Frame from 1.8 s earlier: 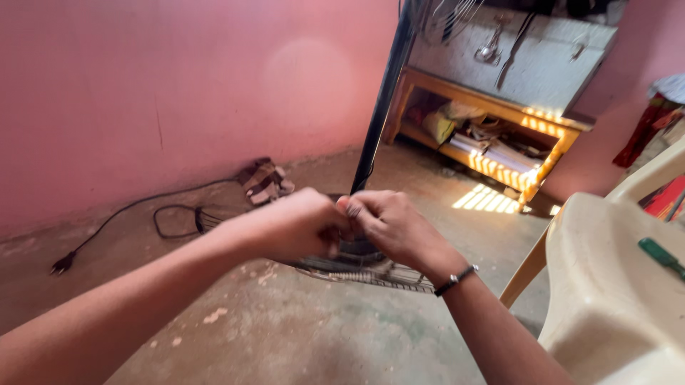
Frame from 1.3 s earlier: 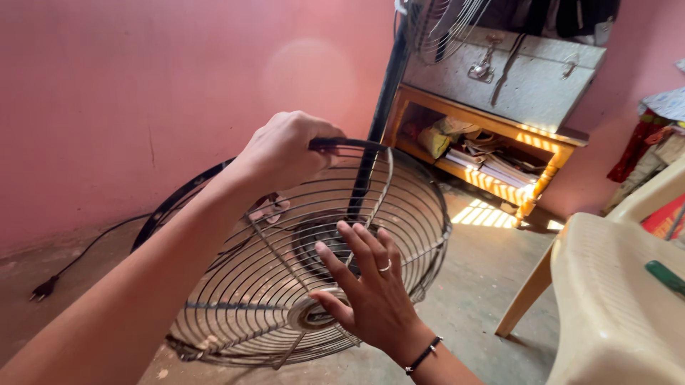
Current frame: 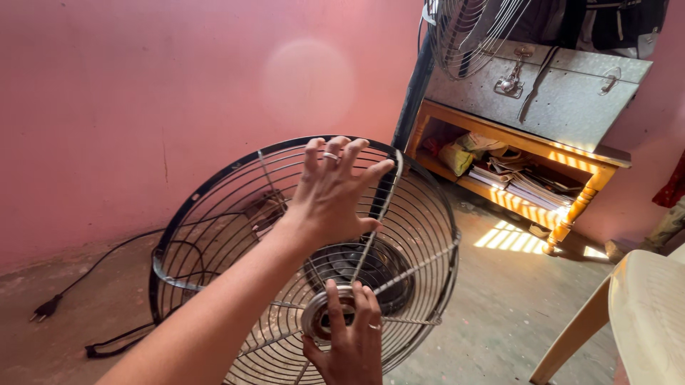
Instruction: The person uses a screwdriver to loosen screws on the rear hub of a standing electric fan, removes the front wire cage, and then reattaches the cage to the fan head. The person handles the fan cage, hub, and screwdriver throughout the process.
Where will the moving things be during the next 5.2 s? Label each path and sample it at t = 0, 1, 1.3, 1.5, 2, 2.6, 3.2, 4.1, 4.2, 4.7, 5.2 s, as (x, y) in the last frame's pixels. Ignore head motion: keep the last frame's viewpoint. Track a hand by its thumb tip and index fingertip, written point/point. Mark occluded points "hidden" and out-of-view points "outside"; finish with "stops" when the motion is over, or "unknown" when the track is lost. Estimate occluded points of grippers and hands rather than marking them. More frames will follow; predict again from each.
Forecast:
left hand: (375, 237)/(386, 163) (393, 221)/(387, 161) (390, 213)/(379, 165) (388, 211)/(376, 159) (382, 210)/(371, 157) (380, 204)/(361, 163) (388, 199)/(359, 161) (377, 198)/(351, 153) (376, 198)/(349, 152) (371, 196)/(345, 157) (367, 194)/(341, 157)
right hand: (307, 340)/(329, 282) (287, 317)/(352, 257) (291, 324)/(348, 258) (294, 330)/(349, 265) (353, 310)/(395, 290) (349, 306)/(404, 286) (340, 295)/(395, 268) (332, 294)/(357, 250) (334, 296)/(361, 249) (341, 290)/(354, 250) (336, 291)/(352, 255)

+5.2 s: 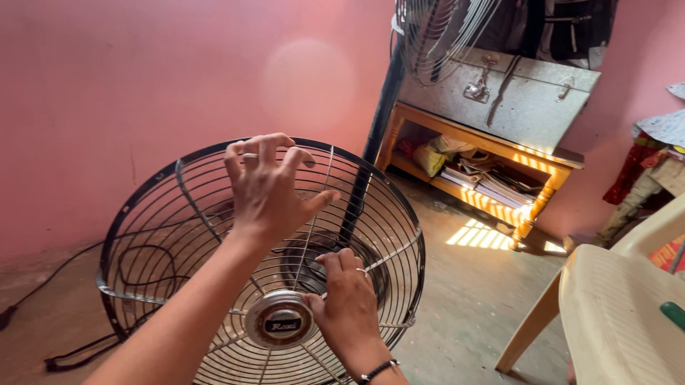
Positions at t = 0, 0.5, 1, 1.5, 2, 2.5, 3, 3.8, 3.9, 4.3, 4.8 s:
front wire fan cage: (268, 280) (259, 278) (279, 275) (269, 253) (279, 238) (283, 251) (297, 192) outside outside hidden hidden
left hand: (334, 199)/(305, 162) (332, 196)/(302, 158) (340, 190)/(330, 161) (305, 160)/(306, 152) (272, 157)/(275, 155) (306, 167)/(303, 164) (337, 106)/(340, 106) outside outside unknown
right hand: (305, 298)/(320, 261) (304, 294)/(317, 256) (319, 212)/(352, 159) (359, 177)/(361, 167) (368, 171)/(363, 166) (343, 171)/(341, 175) (385, 124)/(380, 130) outside outside unknown

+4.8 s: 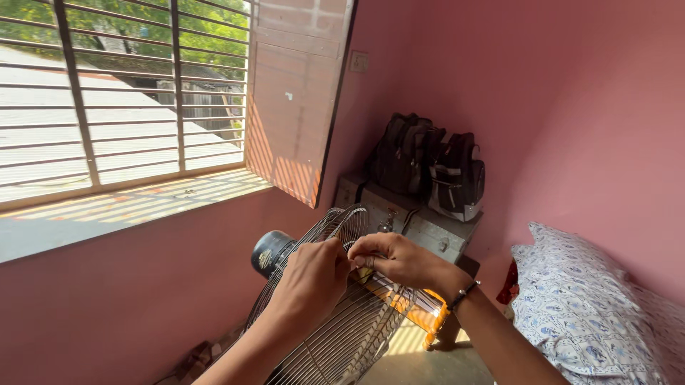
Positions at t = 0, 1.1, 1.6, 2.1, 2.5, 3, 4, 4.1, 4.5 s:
front wire fan cage: (337, 337) (376, 252) (351, 251) (338, 264) (332, 275) (334, 273) (355, 269) (358, 268) (362, 267)
left hand: (350, 257)/(341, 264) (337, 227)/(339, 224) (338, 259)/(327, 247) (309, 274)/(307, 271) (312, 286)/(305, 281) (305, 288)/(301, 280) (337, 252)/(334, 253) (334, 252)/(332, 252) (336, 239)/(332, 238)
right hand: (356, 262)/(350, 262) (374, 230)/(369, 232) (356, 236)/(350, 237) (349, 234)/(342, 235) (345, 234)/(339, 234) (347, 241)/(341, 237) (361, 229)/(352, 226) (367, 225)/(356, 221) (371, 215)/(360, 212)

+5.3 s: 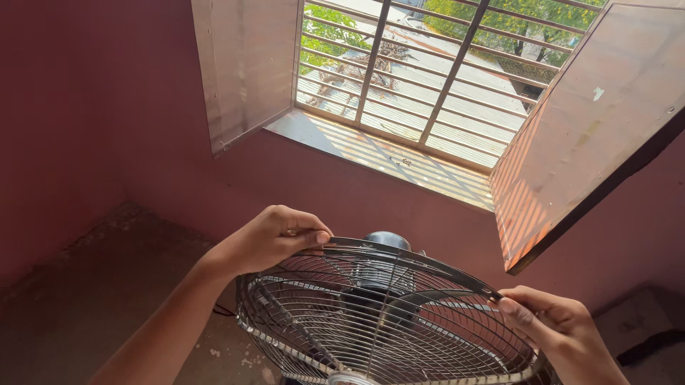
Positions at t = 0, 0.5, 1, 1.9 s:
front wire fan cage: (380, 326) (370, 316) (378, 318) (404, 310)
left hand: (328, 238)/(335, 237) (428, 249)/(422, 245) (412, 237)/(391, 239) (408, 205)/(397, 221)
right hand: (510, 304)/(497, 297) (458, 267)/(449, 266) (482, 276)/(514, 260) (389, 342)/(440, 349)

